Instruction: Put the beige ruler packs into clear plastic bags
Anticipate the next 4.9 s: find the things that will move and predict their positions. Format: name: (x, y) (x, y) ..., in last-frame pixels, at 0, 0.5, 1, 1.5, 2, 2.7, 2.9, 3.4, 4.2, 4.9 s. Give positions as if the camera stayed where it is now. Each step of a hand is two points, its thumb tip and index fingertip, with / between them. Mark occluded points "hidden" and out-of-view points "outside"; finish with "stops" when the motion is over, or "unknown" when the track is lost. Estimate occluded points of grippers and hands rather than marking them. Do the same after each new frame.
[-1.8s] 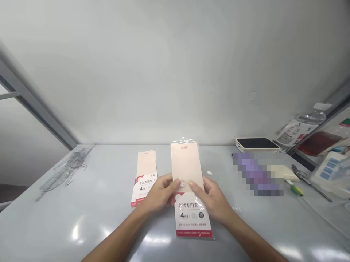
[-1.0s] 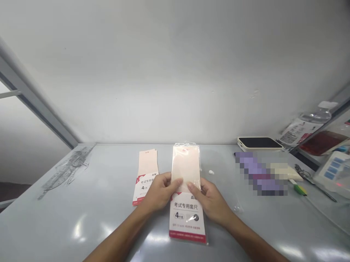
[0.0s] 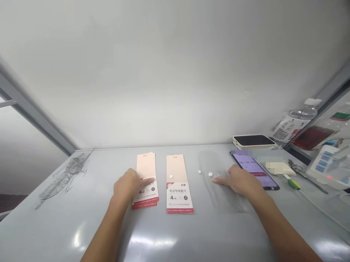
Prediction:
beige ruler pack with red label: (146, 178) (145, 170) (192, 178) (175, 170) (167, 166) (169, 167) (176, 171) (180, 176) (181, 185) (191, 189)
clear plastic snap bag: (222, 182) (225, 178) (207, 178) (203, 175) (201, 169) (203, 174) (201, 172) (201, 176) (202, 182) (197, 187)
left hand: (153, 179)/(139, 181) (147, 166)/(138, 163) (186, 185)/(183, 174) (172, 174)/(171, 170) (167, 171)/(164, 169) (168, 169)/(166, 166) (175, 172)/(173, 166) (175, 174)/(177, 181) (175, 176)/(168, 192) (183, 184)/(174, 189)
right hand: (215, 178)/(229, 178) (223, 170)/(225, 163) (202, 173)/(199, 155) (210, 172)/(200, 158) (215, 163)/(201, 153) (205, 170)/(195, 160) (204, 170)/(196, 160) (203, 169)/(194, 162) (200, 172)/(194, 162) (198, 173)/(188, 170)

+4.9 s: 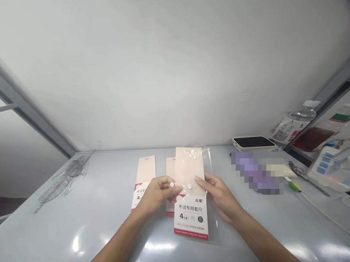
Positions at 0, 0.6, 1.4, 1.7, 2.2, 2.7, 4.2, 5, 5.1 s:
beige ruler pack with red label: (190, 192) (191, 197) (191, 197) (185, 193) (173, 177) stops
beige ruler pack with red label: (144, 183) (144, 183) (144, 183) (144, 183) (144, 183) (145, 185) (173, 173) (190, 190) (190, 189)
clear plastic snap bag: (197, 191) (192, 195) (191, 195) (186, 191) (173, 177) stops
clear plastic snap bag: (230, 191) (230, 191) (230, 191) (230, 191) (230, 191) (221, 188) (210, 191) (206, 189) (206, 189)
left hand: (183, 188)/(174, 192) (185, 189)/(179, 194) (188, 195)/(187, 199) (183, 185)/(183, 193) (163, 172)/(152, 177) (154, 184)/(137, 181) (166, 172)/(163, 173) (180, 181)/(186, 179) (180, 182)/(186, 192)
right hand: (197, 176)/(188, 173) (191, 182)/(186, 180) (190, 189)/(186, 192) (190, 186)/(184, 185) (197, 181)/(193, 176) (212, 182)/(227, 182) (210, 179)/(195, 163) (207, 177)/(192, 168) (207, 172)/(192, 166)

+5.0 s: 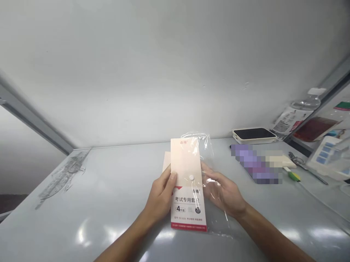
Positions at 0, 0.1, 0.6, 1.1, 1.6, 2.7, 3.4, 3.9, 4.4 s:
beige ruler pack with red label: (187, 184) (187, 183) (191, 181) (195, 190) (190, 192) (187, 194) (175, 177) (175, 182) (183, 182)
clear plastic snap bag: (204, 182) (203, 182) (193, 180) (194, 189) (191, 190) (188, 193) (175, 177) (175, 182) (183, 182)
left hand: (178, 174)/(184, 173) (178, 175)/(184, 185) (182, 181)/(171, 185) (169, 170)/(176, 187) (179, 180)/(183, 188) (185, 179)/(184, 188) (167, 169)/(160, 170) (171, 176)/(161, 183) (172, 179)/(168, 189)
right hand: (205, 170)/(190, 162) (206, 165)/(190, 159) (197, 169)/(187, 168) (195, 172)/(186, 173) (191, 178)/(186, 184) (189, 182)/(185, 190) (190, 181)/(191, 185) (192, 180)/(197, 191) (190, 178)/(194, 181)

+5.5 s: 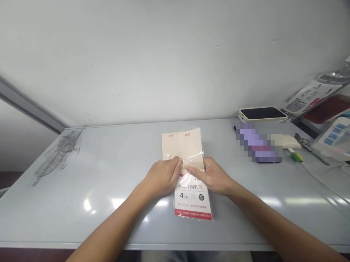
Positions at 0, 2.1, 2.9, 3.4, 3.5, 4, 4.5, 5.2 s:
beige ruler pack with red label: (170, 151) (170, 151) (170, 151) (170, 151) (170, 151) (170, 151) (170, 151) (177, 158)
beige ruler pack with red label: (191, 173) (193, 174) (193, 171) (195, 165) (196, 165) (200, 161) (213, 151) (222, 150)
clear plastic snap bag: (170, 151) (170, 151) (170, 151) (170, 151) (170, 151) (170, 151) (170, 151) (177, 157)
clear plastic snap bag: (192, 172) (194, 172) (193, 169) (195, 164) (196, 164) (200, 159) (214, 150) (222, 150)
left hand: (181, 163)/(176, 175) (181, 174)/(176, 181) (179, 173)/(177, 178) (175, 165)/(171, 171) (174, 164)/(170, 170) (172, 158)/(170, 164) (175, 155)/(168, 158) (168, 152)/(160, 163)

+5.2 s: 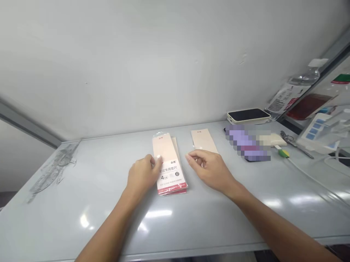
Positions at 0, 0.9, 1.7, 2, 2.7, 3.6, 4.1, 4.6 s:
beige ruler pack with red label: hidden (166, 163) (166, 163) (166, 163) (166, 163) (166, 163) (166, 163) (156, 167)
beige ruler pack with red label: (168, 164) (185, 174) (189, 182) (187, 184) (184, 172) (167, 156) (174, 166) (174, 166)
clear plastic snap bag: hidden (164, 160) (164, 160) (164, 160) (164, 160) (164, 160) (164, 160) (154, 167)
clear plastic snap bag: (168, 162) (185, 172) (189, 181) (187, 183) (184, 171) (202, 152) (200, 163) (193, 179)
left hand: (161, 159)/(155, 169) (175, 171)/(173, 176) (176, 181)/(175, 185) (176, 183)/(173, 187) (172, 170)/(171, 160) (157, 152)/(158, 161) (160, 159)/(155, 153) (152, 162)/(146, 169)
right hand: (189, 157)/(188, 162) (181, 172)/(184, 181) (186, 178)/(199, 186) (184, 180)/(196, 189) (180, 169)/(178, 176) (199, 146)/(199, 149) (193, 150)/(194, 155) (181, 162)/(185, 170)

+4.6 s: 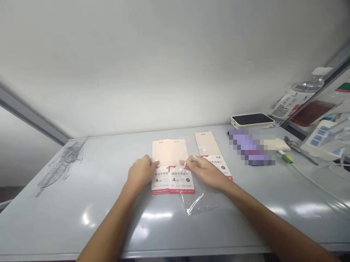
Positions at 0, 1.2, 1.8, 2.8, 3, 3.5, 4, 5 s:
beige ruler pack with red label: (161, 167) (149, 158) (149, 158) (149, 158) (149, 158) (149, 158) (150, 162) (190, 170)
beige ruler pack with red label: (211, 155) (210, 151) (180, 159) (170, 158) (159, 163) (174, 165) (178, 166) hidden
clear plastic snap bag: (161, 166) (148, 158) (148, 158) (148, 158) (148, 158) (148, 158) (149, 161) (189, 167)
clear plastic snap bag: (198, 179) hidden (228, 171) (228, 171) hidden hidden hidden hidden
clear plastic snap bag: (211, 155) (210, 151) (181, 158) (199, 154) (224, 162) (226, 161) stops
left hand: (157, 161)/(151, 168) (170, 158)/(166, 163) (169, 153)/(171, 146) (160, 151)/(160, 158) (151, 155)/(149, 162) (166, 154)/(166, 160) (156, 154)/(149, 157) (178, 165)/(174, 167)
right hand: (186, 162)/(190, 170) (205, 149)/(207, 156) (188, 165)/(184, 154) (202, 147)/(202, 151) (216, 149)/(218, 148) (225, 151)/(229, 149) (215, 145)/(215, 147) (184, 166)/(184, 173)

